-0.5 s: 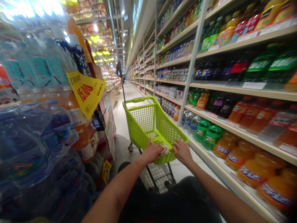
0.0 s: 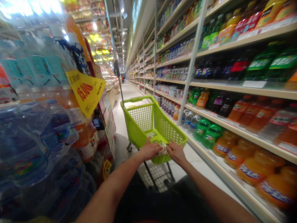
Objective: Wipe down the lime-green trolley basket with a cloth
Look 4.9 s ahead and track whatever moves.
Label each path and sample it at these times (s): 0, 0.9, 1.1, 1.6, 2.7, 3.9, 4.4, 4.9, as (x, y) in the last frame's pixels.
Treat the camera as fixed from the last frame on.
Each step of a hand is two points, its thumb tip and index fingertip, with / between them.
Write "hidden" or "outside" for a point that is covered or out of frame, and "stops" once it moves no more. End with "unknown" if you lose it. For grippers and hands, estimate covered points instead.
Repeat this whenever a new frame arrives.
lime-green shopping trolley: (153, 128) (150, 127) (149, 128) (152, 130) (155, 133) (159, 133) stops
small white cloth: (162, 149) (165, 142) (164, 144) (156, 135) (140, 127) (141, 123) (134, 122) (142, 125)
left hand: (159, 153)/(162, 151) (163, 143)/(164, 143) (161, 143)/(163, 143) (155, 135)/(157, 135) (136, 128)/(138, 126) (138, 124)/(140, 120) (132, 128)/(133, 117) (132, 127)/(137, 122)
right hand: (167, 147)/(165, 149) (169, 144)/(167, 146) (168, 146)/(166, 149) (179, 145)/(176, 145) (174, 144)/(171, 139) (146, 130)/(146, 123) (132, 124)/(134, 119) (142, 127)/(141, 122)

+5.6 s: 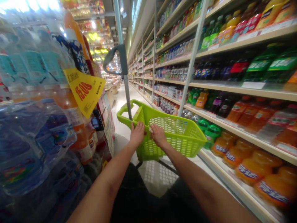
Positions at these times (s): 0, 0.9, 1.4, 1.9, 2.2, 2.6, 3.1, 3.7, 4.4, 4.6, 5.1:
lime-green shopping trolley: (161, 133) (155, 132) (154, 133) (155, 131) (156, 131) (155, 131) (156, 131) (153, 127) (166, 128) (163, 128) (158, 124)
small white cloth: (150, 129) (164, 135) (168, 138) (187, 141) (179, 140) (192, 142) (184, 139) (190, 137) (206, 139) (189, 135) (197, 133)
left hand: (141, 132)/(145, 125) (142, 135)/(145, 127) (146, 140)/(148, 130) (146, 140)/(149, 129) (147, 140)/(149, 129) (147, 141)/(149, 129) (146, 140)/(149, 129) (150, 138)/(151, 126) (159, 135)/(157, 124) (156, 134)/(155, 122) (151, 133)/(152, 122)
right hand: (154, 132)/(151, 126) (166, 138)/(163, 132) (170, 141)/(168, 134) (189, 144)/(186, 137) (182, 143)/(179, 135) (193, 146)/(191, 137) (186, 142)/(183, 135) (190, 142)/(188, 134) (202, 139)/(200, 135) (192, 135)/(188, 129) (198, 136)/(195, 130)

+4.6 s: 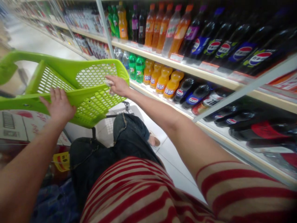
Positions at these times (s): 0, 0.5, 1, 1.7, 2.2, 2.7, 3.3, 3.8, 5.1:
lime-green shopping trolley: (77, 90) (78, 90) (90, 90) (92, 90) (89, 89) (83, 91) (86, 90) (80, 90) (78, 82)
small white cloth: (110, 84) (116, 77) (114, 83) (113, 83) (108, 85) (96, 86) (80, 92) outside (2, 104)
left hand: (72, 102)/(60, 88) (70, 105)/(61, 89) (71, 105)/(64, 90) (60, 109)/(53, 94) (56, 108)/(50, 94) (55, 108)/(49, 92) (51, 109)/(44, 94) (9, 107)/outside (20, 128)/outside
right hand: (111, 82)/(106, 77) (117, 80)/(113, 74) (114, 84)/(112, 79) (114, 84)/(111, 81) (109, 86)/(104, 82) (100, 89)/(93, 85) (85, 94)/(75, 90) outside (11, 106)/(0, 110)

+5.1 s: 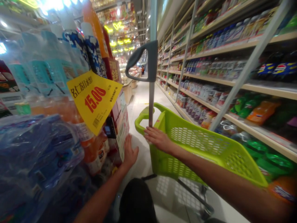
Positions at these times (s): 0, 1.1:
lime-green shopping trolley: (197, 151) (184, 146)
left hand: (135, 146)/(131, 135) (123, 159)/(122, 160)
right hand: (149, 138)/(143, 137) (117, 123)/(115, 125)

